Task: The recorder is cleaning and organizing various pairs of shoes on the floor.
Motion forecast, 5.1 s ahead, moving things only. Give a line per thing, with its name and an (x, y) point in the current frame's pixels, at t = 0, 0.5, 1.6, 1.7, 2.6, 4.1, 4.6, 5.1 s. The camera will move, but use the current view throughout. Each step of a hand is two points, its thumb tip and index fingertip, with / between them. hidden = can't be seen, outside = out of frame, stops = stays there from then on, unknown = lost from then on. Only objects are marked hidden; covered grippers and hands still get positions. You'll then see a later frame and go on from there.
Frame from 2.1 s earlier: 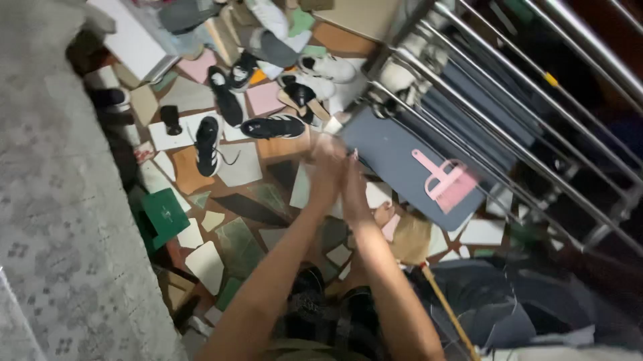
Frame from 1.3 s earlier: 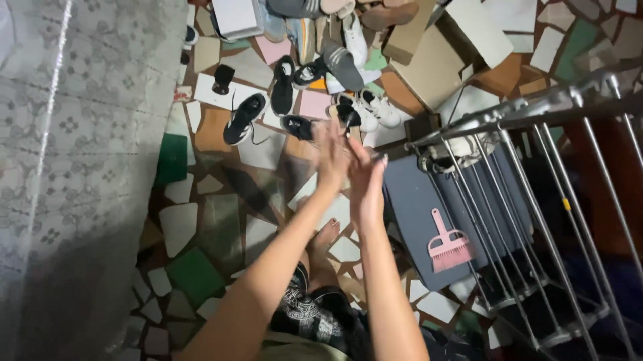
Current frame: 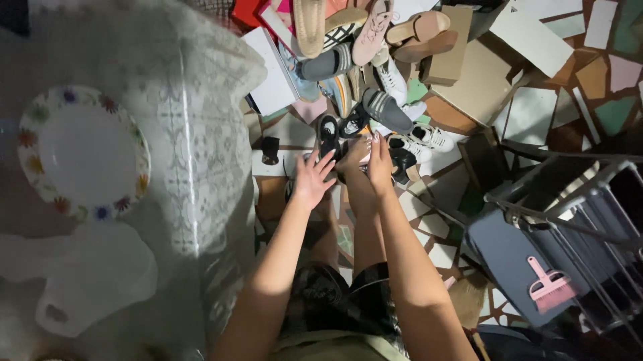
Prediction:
pink hand brush: (549, 286) (549, 286) (549, 286) (549, 286) (549, 286) (473, 256) (502, 279) (468, 304)
tan heeled slide sandal: (418, 27) (418, 27) (418, 27) (414, 12) (366, 72) (398, 228) (406, 260) (433, 288)
tan heeled slide sandal: (426, 47) (426, 47) (426, 47) (426, 47) (439, 87) outside stops
left hand: (296, 154)/(318, 148) (304, 155)/(321, 159) (385, 48)/(389, 19) (389, 39)/(396, 11) (366, 99)/(351, 94) (384, 255)/(376, 233) (390, 283)/(381, 262) (411, 290)/(405, 252)
right hand: (376, 138)/(377, 130) (395, 143)/(391, 143) (430, 50)/(450, 38) (431, 38)/(454, 24) (423, 123)/(439, 126) (453, 251)/(468, 237) (497, 291)/(506, 286) (468, 319)/(464, 314)

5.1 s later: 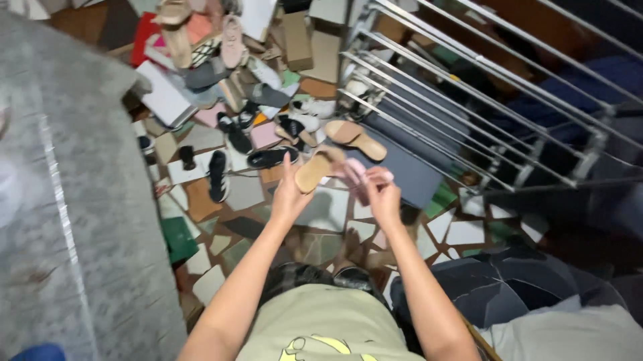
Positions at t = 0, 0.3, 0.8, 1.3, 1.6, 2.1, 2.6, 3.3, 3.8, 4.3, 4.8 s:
pink hand brush: (362, 178) (340, 178) (315, 175) (307, 173) (300, 168) (314, 177) (279, 142) (338, 144) (316, 154) (298, 176) (310, 171)
tan heeled slide sandal: (316, 168) (305, 168) (297, 177) (293, 169) (293, 168) (284, 167) (273, 173) (272, 176) (281, 184) (278, 190) (263, 175)
left hand: (313, 188)/(284, 153) (303, 189)/(270, 152) (301, 196)/(271, 157) (295, 193)/(266, 155) (294, 194)/(270, 154) (286, 193)/(261, 153) (279, 187)/(236, 155) (268, 203)/(246, 178) (266, 221)/(274, 190) (270, 216)/(267, 183) (262, 198)/(242, 174)
right hand: (364, 185)/(358, 183) (343, 183)/(340, 170) (325, 180)/(321, 165) (320, 178)/(312, 165) (317, 173)/(310, 168) (317, 188)/(314, 176) (278, 149)/(292, 144) (347, 142)/(345, 131) (337, 160)/(325, 149) (322, 184)/(314, 175) (321, 177)/(320, 165)

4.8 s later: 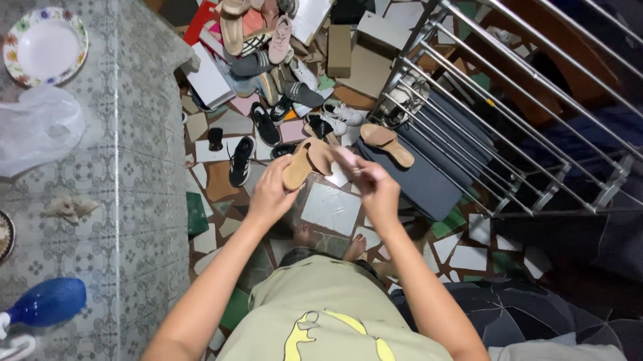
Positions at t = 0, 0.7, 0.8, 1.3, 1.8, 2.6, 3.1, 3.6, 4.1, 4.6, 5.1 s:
pink hand brush: (353, 167) (386, 156) (320, 172) (374, 149) (375, 150) (329, 165) (340, 188) (335, 197) (359, 163) (336, 146) (365, 164)
tan heeled slide sandal: (305, 163) (314, 148) (328, 145) (300, 162) (300, 162) (302, 157) (292, 143) (296, 159) (291, 166) (301, 179) (287, 158)
left hand: (299, 185)/(288, 158) (276, 166)/(279, 166) (286, 167)/(283, 169) (287, 175)/(267, 169) (253, 132)/(271, 121) (319, 127)/(329, 116) (247, 102)/(280, 100) (251, 125)/(280, 121) (255, 122)/(275, 120) (278, 122)/(295, 126) (241, 115)/(273, 111)
right hand: (357, 176)/(359, 165) (391, 166)/(390, 161) (353, 180)/(358, 176) (382, 159)/(380, 153) (393, 145)/(389, 135) (338, 172)/(331, 161) (358, 191)/(350, 188) (345, 203)/(338, 200) (374, 172)/(368, 168) (353, 152)/(353, 148) (373, 164)/(374, 156)

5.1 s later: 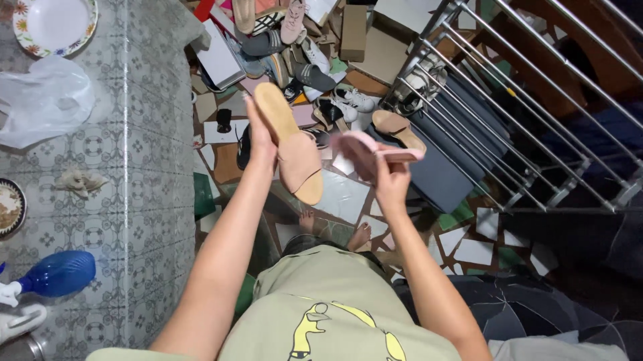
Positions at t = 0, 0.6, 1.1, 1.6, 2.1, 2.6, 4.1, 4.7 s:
pink hand brush: (370, 154) (346, 173) (354, 160) (361, 179) (353, 176) (339, 185) (440, 230) (448, 204)
tan heeled slide sandal: (290, 145) (281, 142) (271, 136) (278, 133) (284, 127) (285, 133) (489, 162) (483, 120)
left hand: (244, 99)/(277, 97) (241, 97)/(276, 97) (225, 98)/(247, 94) (225, 98)/(248, 86) (236, 94)/(251, 91) (238, 102)/(265, 99) (429, 193)/(432, 170) (444, 150)/(433, 135)
right hand: (379, 155)/(380, 147) (361, 170)/(358, 162) (371, 159)/(367, 152) (369, 180)/(373, 174) (355, 184)/(361, 179) (345, 193)/(343, 192) (445, 216)/(440, 217) (449, 194)/(448, 194)

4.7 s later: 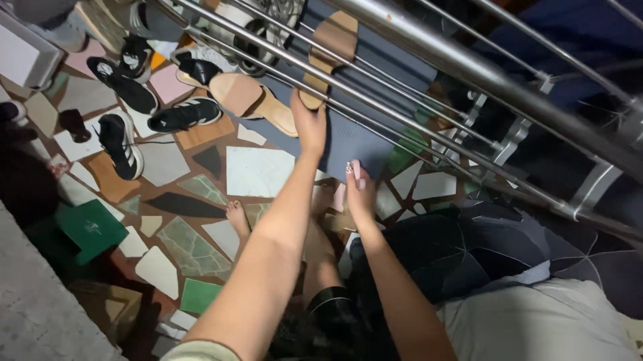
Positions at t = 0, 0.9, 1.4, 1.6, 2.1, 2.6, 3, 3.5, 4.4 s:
pink hand brush: (352, 183) (348, 173) (345, 157) (343, 165) (228, 170) (111, 193) (75, 196) outside outside
tan heeled slide sandal: (328, 58) (319, 50) (408, 73) stops
tan heeled slide sandal: (255, 103) (255, 103) (255, 103) (259, 110) (220, 177) (61, 279) outside (12, 270) outside
left hand: (323, 103)/(298, 85) (323, 99)/(317, 82) (291, 121)/(255, 138) (303, 104)/(275, 134) (245, 209)/(223, 197) (146, 303)/(86, 275) (112, 331)/(33, 301) (139, 293)/(69, 274) outside
right hand: (349, 169)/(351, 165) (345, 161)/(343, 155) (344, 157)/(346, 145) (341, 162)/(343, 143) (242, 176)/(233, 163) (172, 214)/(149, 210) (130, 218)/(105, 207) outside outside

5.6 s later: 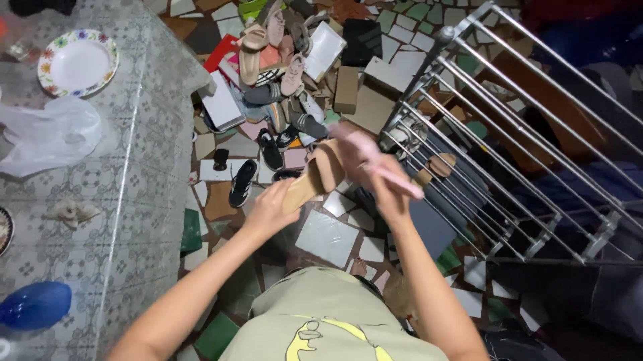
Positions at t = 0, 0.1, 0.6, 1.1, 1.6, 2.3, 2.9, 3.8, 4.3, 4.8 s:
pink hand brush: (367, 157) (372, 160) (319, 179) (323, 189) (379, 141) (341, 176) (324, 205) (321, 211) (382, 158) (314, 180)
tan heeled slide sandal: (315, 176) (316, 169) (332, 165) (321, 159) (318, 176) (301, 168) (289, 152) (301, 183) (296, 180) (291, 191)
left hand: (296, 212)/(291, 179) (302, 209)/(293, 175) (319, 203)/(313, 177) (312, 189)/(301, 169) (302, 205)/(300, 190) (293, 191)/(300, 187) (278, 169)/(290, 167) (271, 199)/(289, 195) (269, 194)/(291, 193) (297, 205)/(255, 172)
right hand: (377, 163)/(376, 156) (374, 167)/(374, 164) (329, 192)/(327, 181) (327, 196)/(328, 194) (377, 147)/(381, 143) (347, 191)/(345, 184) (340, 209)/(338, 204) (359, 183)/(355, 174) (387, 164)/(386, 161) (320, 194)/(314, 190)

